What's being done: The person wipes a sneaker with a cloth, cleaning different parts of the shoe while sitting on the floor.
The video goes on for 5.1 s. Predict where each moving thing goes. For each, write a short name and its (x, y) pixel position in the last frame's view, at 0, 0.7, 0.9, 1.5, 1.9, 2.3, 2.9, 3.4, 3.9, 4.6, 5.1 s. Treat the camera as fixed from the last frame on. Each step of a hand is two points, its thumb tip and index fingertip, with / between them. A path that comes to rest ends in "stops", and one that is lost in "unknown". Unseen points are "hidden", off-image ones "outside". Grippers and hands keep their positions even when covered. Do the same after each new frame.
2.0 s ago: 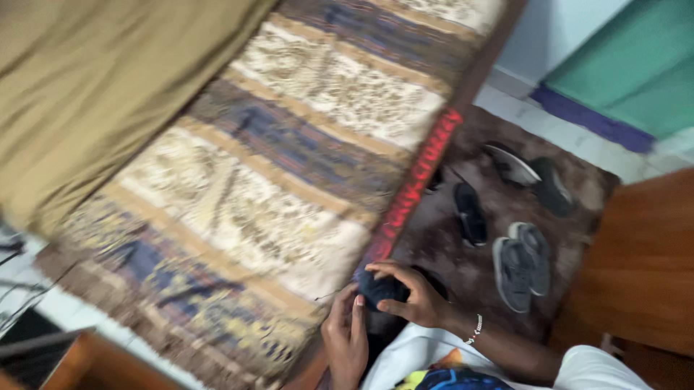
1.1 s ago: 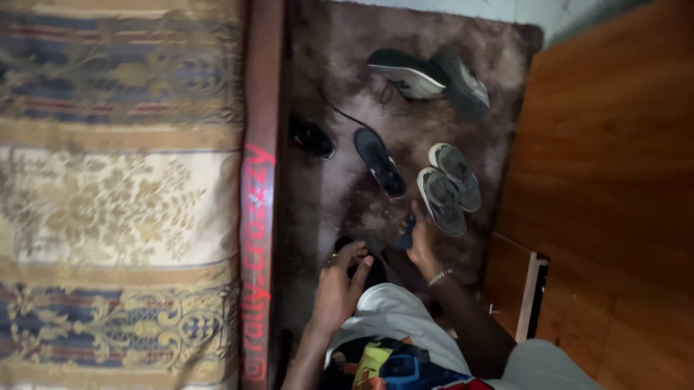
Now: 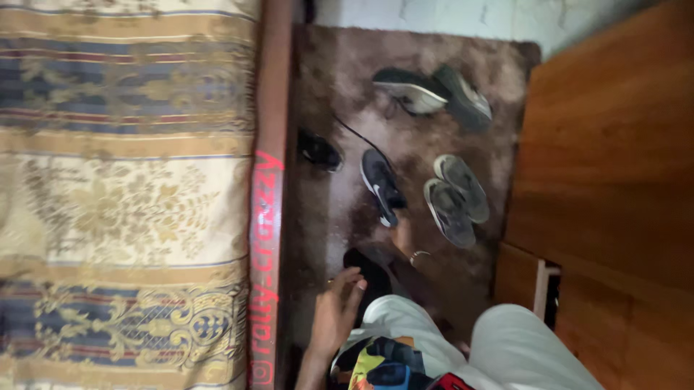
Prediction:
dark blue cloth: hidden (399, 249) (381, 294) outside outside outside outside outside outside outside outside
black Nike sneaker with white swoosh: (383, 187) (371, 244) (366, 276) outside outside outside outside outside outside outside (92, 373)
left hand: (361, 283)/(356, 270) (361, 295)/(342, 258) (358, 344)/(340, 301) outside outside outside outside outside outside outside outside
right hand: (388, 223)/(391, 206) (387, 264)/(388, 255) (362, 318)/(365, 299) outside outside outside outside outside outside outside outside

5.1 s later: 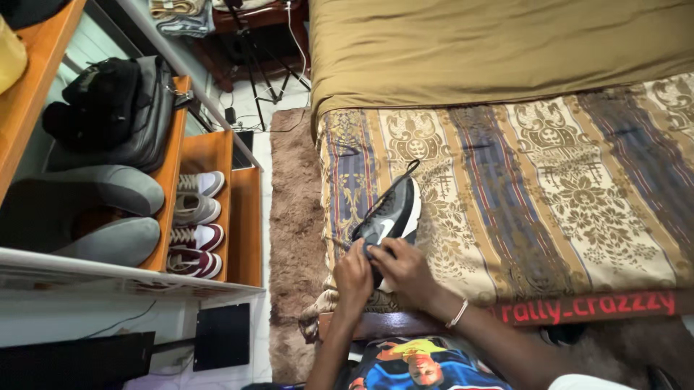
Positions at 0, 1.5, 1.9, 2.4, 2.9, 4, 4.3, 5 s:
dark blue cloth: (375, 251) (400, 244) (416, 252) (402, 234) (395, 214) (400, 217) (389, 214) (384, 260)
black Nike sneaker with white swoosh: (390, 220) (382, 225) (391, 215) (377, 199) (375, 195) (376, 196) (378, 196) (380, 204)
left hand: (360, 242)/(366, 244) (366, 235)/(357, 257) (381, 233)/(383, 237) (373, 215)/(374, 226) (376, 210)/(376, 220) (373, 208)/(372, 222) (375, 208)/(370, 221) (362, 208)/(365, 216)
right hand: (376, 263)/(372, 248) (395, 245)/(400, 239) (413, 251)/(419, 243) (399, 237)/(401, 233) (392, 226)/(392, 223) (399, 229)/(400, 217) (393, 225)/(385, 213) (394, 267)/(385, 253)

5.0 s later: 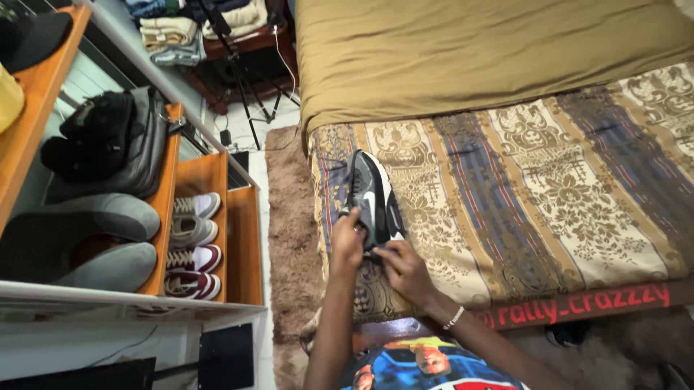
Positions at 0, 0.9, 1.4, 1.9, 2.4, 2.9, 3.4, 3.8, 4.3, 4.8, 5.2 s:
dark blue cloth: (375, 255) (434, 208) (391, 236) (426, 207) (448, 174) (384, 242) (440, 181) (428, 182) (449, 158) (432, 178) (454, 178)
black Nike sneaker with white swoosh: (372, 200) (409, 189) (385, 214) (382, 219) (394, 218) (402, 210) (390, 217) (383, 223) (382, 218) (377, 223) (390, 222)
left hand: (354, 205)/(357, 213) (378, 207)/(392, 203) (404, 242)/(405, 226) (401, 247)/(400, 230) (376, 248)/(388, 238) (362, 230)/(388, 225) (395, 239)/(389, 218) (384, 239)/(407, 247) (378, 241)/(392, 258) (379, 245)/(391, 237) (352, 249)/(369, 236)
right hand: (385, 261)/(377, 248) (431, 204)/(432, 195) (387, 252)/(384, 245) (392, 231)/(389, 227) (433, 172)/(446, 169) (383, 231)/(381, 223) (422, 190)/(430, 178) (429, 195)/(419, 181) (432, 158)/(441, 157) (424, 175)/(427, 166) (463, 159)/(451, 158)

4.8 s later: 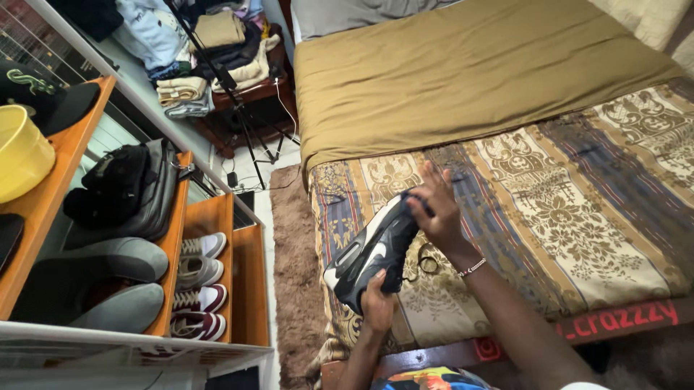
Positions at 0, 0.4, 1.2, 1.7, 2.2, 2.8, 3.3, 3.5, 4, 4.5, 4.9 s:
dark blue cloth: (419, 203) (443, 202) (408, 237) (378, 222) (383, 216) (422, 237) (401, 237) (417, 226) (425, 221) (419, 215) (387, 230)
black Nike sneaker with white swoosh: (376, 249) (386, 246) (384, 242) (370, 233) (382, 237) (393, 249) (390, 252) (394, 255) (389, 250) (387, 252) (397, 241)
left hand: (379, 271)/(390, 263) (351, 274)/(366, 261) (359, 267)/(377, 256) (357, 262)/(370, 247) (365, 258)/(376, 247) (379, 275)/(391, 265) (392, 275)/(400, 272) (396, 277)/(403, 274) (399, 279)/(398, 273) (375, 263)/(388, 250) (362, 259)/(384, 246)
right hand: (410, 199)/(413, 191) (449, 185)/(439, 185) (401, 235)/(414, 209) (380, 242)/(375, 217) (382, 220)/(376, 207) (421, 240)/(419, 230) (413, 246)/(405, 237) (420, 235)/(411, 225) (428, 228)/(424, 217) (425, 222)/(420, 210) (399, 240)/(395, 224)

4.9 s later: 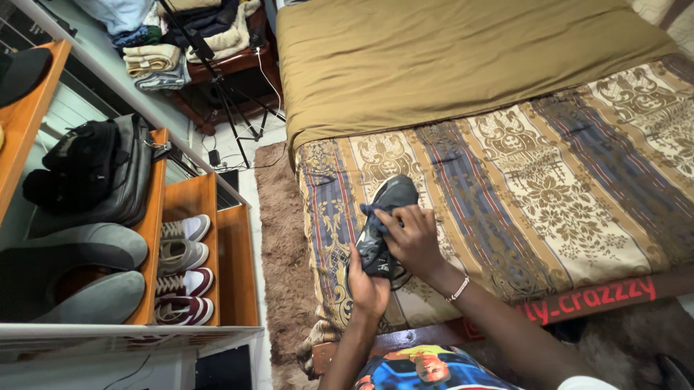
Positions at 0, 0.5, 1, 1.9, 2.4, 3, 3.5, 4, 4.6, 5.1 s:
dark blue cloth: (376, 217) (443, 252) (347, 173) (356, 191) (380, 223) (401, 243) (416, 227) hidden hidden (395, 261)
black Nike sneaker with white swoosh: (385, 226) (371, 234) (368, 242) (366, 240) (366, 246) (370, 244) (361, 214) (375, 242) (372, 238) (405, 245)
left hand: (349, 245)/(372, 232) (382, 251)/(374, 255) (336, 240)/(351, 243) (345, 220)/(348, 222) (342, 220)/(346, 222) (348, 219)/(351, 230) (373, 228)/(380, 236) (382, 236)/(379, 257) (363, 250)/(369, 267) (384, 256)/(378, 265)
right hand: (389, 228)/(386, 211) (443, 252)/(448, 248) (354, 214)/(349, 194) (359, 195)/(355, 186) (380, 234)/(376, 223) (399, 252)/(399, 245) (418, 236)/(417, 228) (377, 203)/(373, 208) (395, 279)/(396, 259) (390, 267)/(391, 252)

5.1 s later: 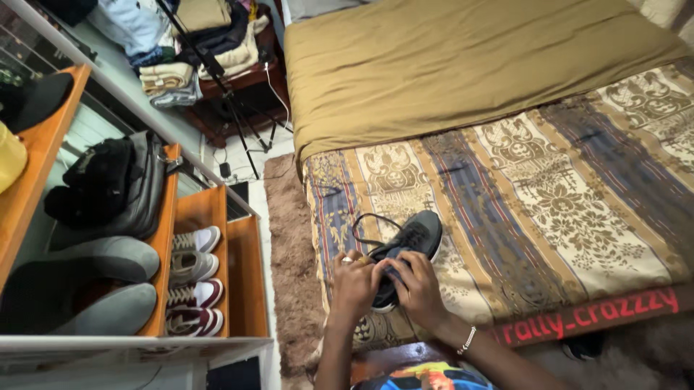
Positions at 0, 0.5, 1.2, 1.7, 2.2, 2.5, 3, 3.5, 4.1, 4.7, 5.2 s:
dark blue cloth: (395, 268) (455, 254) (403, 241) (412, 224) (416, 215) (419, 210) (405, 220) (390, 230) (360, 280) (356, 270) (353, 269)
black Nike sneaker with white swoosh: (404, 251) (408, 252) (385, 249) (390, 247) (391, 248) (390, 244) (377, 247) (376, 242) (368, 237) (331, 246) (327, 249)
left hand: (383, 262)/(378, 272) (421, 278)/(393, 266) (369, 247)/(367, 254) (384, 255)/(376, 265) (385, 257)/(379, 267) (374, 248)/(367, 257) (353, 237)/(353, 249) (348, 228)/(348, 239) (353, 243)/(350, 250) (330, 273)/(331, 275) (329, 273)/(329, 290)
right hand: (391, 274)/(391, 258) (452, 248)/(457, 240) (407, 241)/(401, 234) (415, 236)/(407, 227) (423, 216)/(418, 210) (417, 207)/(420, 202) (384, 231)/(387, 231) (386, 236)/(390, 237) (366, 305)/(359, 294) (357, 287)/(356, 274) (356, 277)/(356, 269)

